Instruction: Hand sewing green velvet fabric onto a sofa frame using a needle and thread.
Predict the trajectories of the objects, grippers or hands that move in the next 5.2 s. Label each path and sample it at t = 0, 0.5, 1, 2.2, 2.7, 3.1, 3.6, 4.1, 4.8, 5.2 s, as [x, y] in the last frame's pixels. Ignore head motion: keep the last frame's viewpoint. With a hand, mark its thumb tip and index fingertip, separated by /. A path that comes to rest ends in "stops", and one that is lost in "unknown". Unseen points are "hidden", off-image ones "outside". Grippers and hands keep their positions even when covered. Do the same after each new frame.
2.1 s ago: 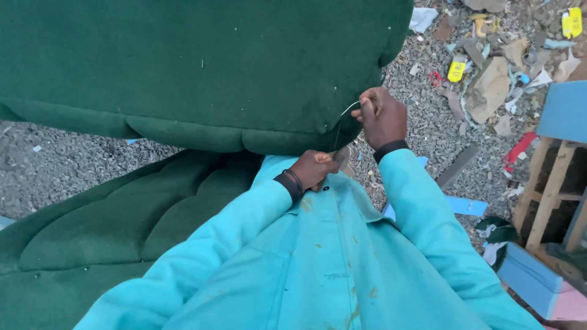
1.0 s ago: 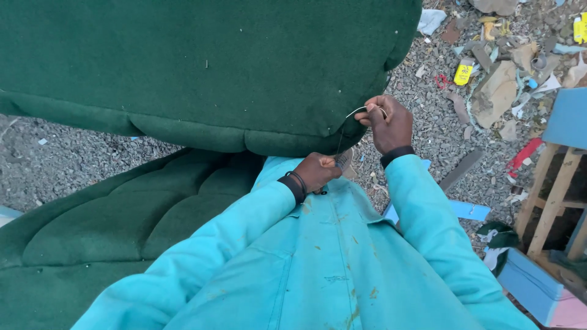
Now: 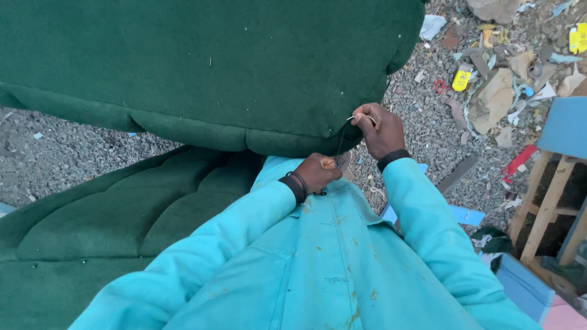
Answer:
curved metal needle with dark thread: [360, 116] [348, 117] [354, 110] [451, 112] [558, 177] [424, 136] [360, 121] [355, 124] [357, 120] [354, 125]
left hand: [342, 173]/[327, 178] [364, 181]/[352, 180] [329, 148]/[335, 130] [386, 176]/[387, 154] [365, 176]/[331, 176] [355, 162]/[339, 165] [359, 162]/[340, 167] [357, 164]/[339, 166] [358, 172]/[348, 174] [359, 174]/[351, 174]
right hand: [357, 114]/[354, 115] [351, 113]/[351, 109] [368, 107]/[368, 104] [469, 119]/[450, 127] [565, 184]/[551, 178] [417, 133]/[415, 130] [367, 122]/[368, 119] [358, 124]/[364, 122] [356, 122]/[362, 119] [357, 128]/[359, 124]

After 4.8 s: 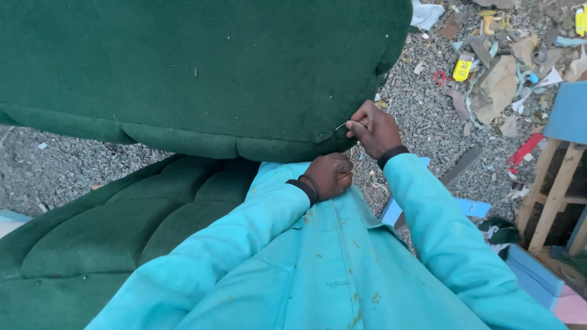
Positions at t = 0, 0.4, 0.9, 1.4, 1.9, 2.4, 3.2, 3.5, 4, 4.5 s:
curved metal needle with dark thread: [349, 122] [346, 127] [348, 126] [347, 122] [334, 133] [312, 149] [411, 126] [345, 128] stops
left hand: [353, 174]/[342, 177] [354, 175]/[346, 176] [362, 186]/[359, 180] [315, 129]/[325, 131] [315, 141]/[327, 136] [311, 163]/[301, 161] [296, 183]/[281, 194] [320, 180]/[303, 186] [314, 164]/[318, 134] [307, 160]/[317, 142]
right hand: [348, 124]/[354, 120] [349, 130]/[351, 126] [346, 130]/[348, 127] [357, 122]/[362, 126] [337, 129]/[341, 130] [308, 168]/[312, 152] [407, 120]/[403, 115] [349, 127]/[347, 128] [356, 125]/[351, 124] [351, 123]/[346, 123]

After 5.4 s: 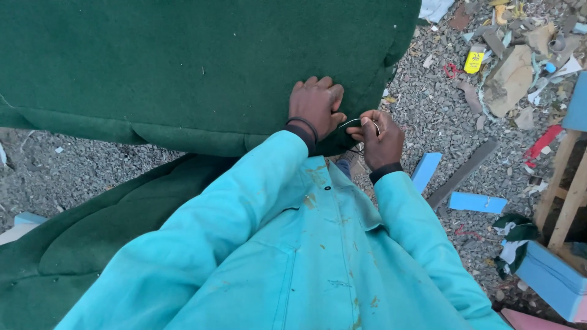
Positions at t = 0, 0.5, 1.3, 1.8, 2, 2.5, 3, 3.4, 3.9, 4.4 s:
curved metal needle with dark thread: [360, 118] [354, 125] [354, 124] [357, 124] [353, 126] [355, 124] [355, 123] [356, 124] [351, 128] [345, 125]
left hand: [343, 119]/[332, 107] [343, 119]/[332, 108] [343, 117]/[332, 107] [344, 117]/[333, 107] [344, 118]/[333, 108] [344, 116]/[333, 107] [344, 117]/[333, 107] [344, 117]/[333, 107] [344, 116]/[333, 108] [358, 222]/[362, 208]
right hand: [368, 118]/[363, 117] [353, 121]/[350, 121] [354, 120]/[351, 120] [364, 122]/[360, 122] [354, 124]/[352, 124] [357, 121]/[354, 121] [361, 121]/[356, 121] [356, 121]/[352, 120] [351, 124]/[348, 123] [359, 130]/[362, 123]

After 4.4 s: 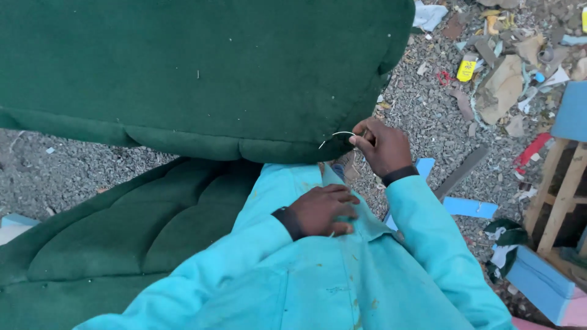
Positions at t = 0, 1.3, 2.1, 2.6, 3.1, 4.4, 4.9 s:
curved metal needle with dark thread: [341, 133] [338, 132] [421, 192] [441, 259] [351, 144] [348, 136] [348, 138]
left hand: [352, 229]/[357, 215] [328, 150]/[320, 160] [333, 145]/[338, 147] [327, 178]/[335, 183] [330, 166]/[332, 161] stops
right hand: [355, 138]/[358, 131] [350, 131]/[352, 130] [427, 188]/[417, 186] [441, 260]/[439, 256] [354, 145]/[355, 142] [352, 135]/[350, 135] [351, 138]/[350, 138]

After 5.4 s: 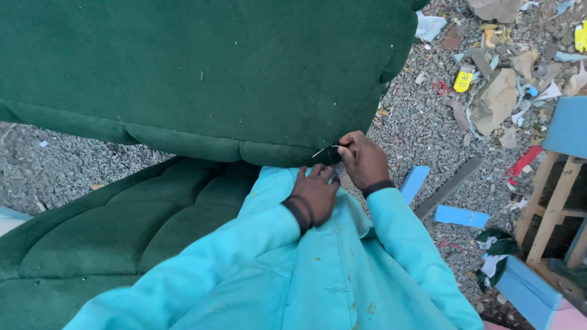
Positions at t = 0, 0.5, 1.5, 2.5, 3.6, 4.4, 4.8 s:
curved metal needle with dark thread: [331, 147] [321, 150] [441, 145] [344, 144] [342, 145] [321, 149] [318, 150]
left hand: [333, 193]/[336, 185] [314, 158]/[306, 166] [299, 183]/[278, 190] [313, 177]/[316, 146] [315, 191]/[312, 150] [305, 158]/[302, 165] [317, 158]/[302, 148]
right hand: [340, 149]/[344, 142] [335, 145]/[337, 147] [460, 150]/[445, 145] [353, 145]/[348, 143] [349, 146]/[345, 144] [331, 145]/[342, 143] [329, 144]/[337, 142]

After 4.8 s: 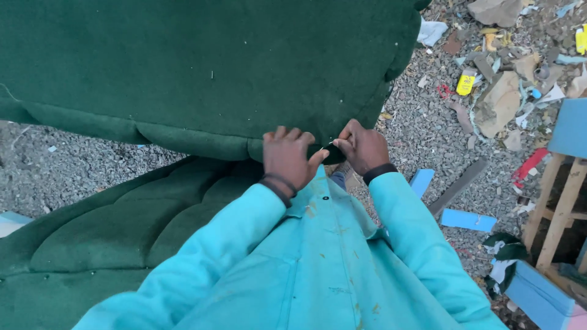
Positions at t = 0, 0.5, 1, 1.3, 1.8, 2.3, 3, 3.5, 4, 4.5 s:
curved metal needle with dark thread: [326, 147] [300, 158] [436, 171] [464, 220] [387, 168] [348, 149] [346, 149] [346, 151] [348, 149] [351, 147]
left hand: [326, 153]/[311, 144] [298, 175]/[290, 180] [361, 204]/[360, 188] [347, 172]/[324, 177] [345, 174]/[326, 176] [337, 174]/[316, 177] [343, 185]/[326, 187] [332, 179]/[315, 183] [338, 186]/[318, 193] [341, 192]/[325, 196]
right hand: [337, 141]/[345, 138] [296, 169]/[290, 158] [446, 170]/[435, 176] [468, 225]/[468, 216] [389, 169]/[389, 165] [347, 151]/[346, 146] [354, 151]/[351, 151] [353, 154]/[351, 154] [356, 152]/[354, 154] [358, 149]/[360, 151]

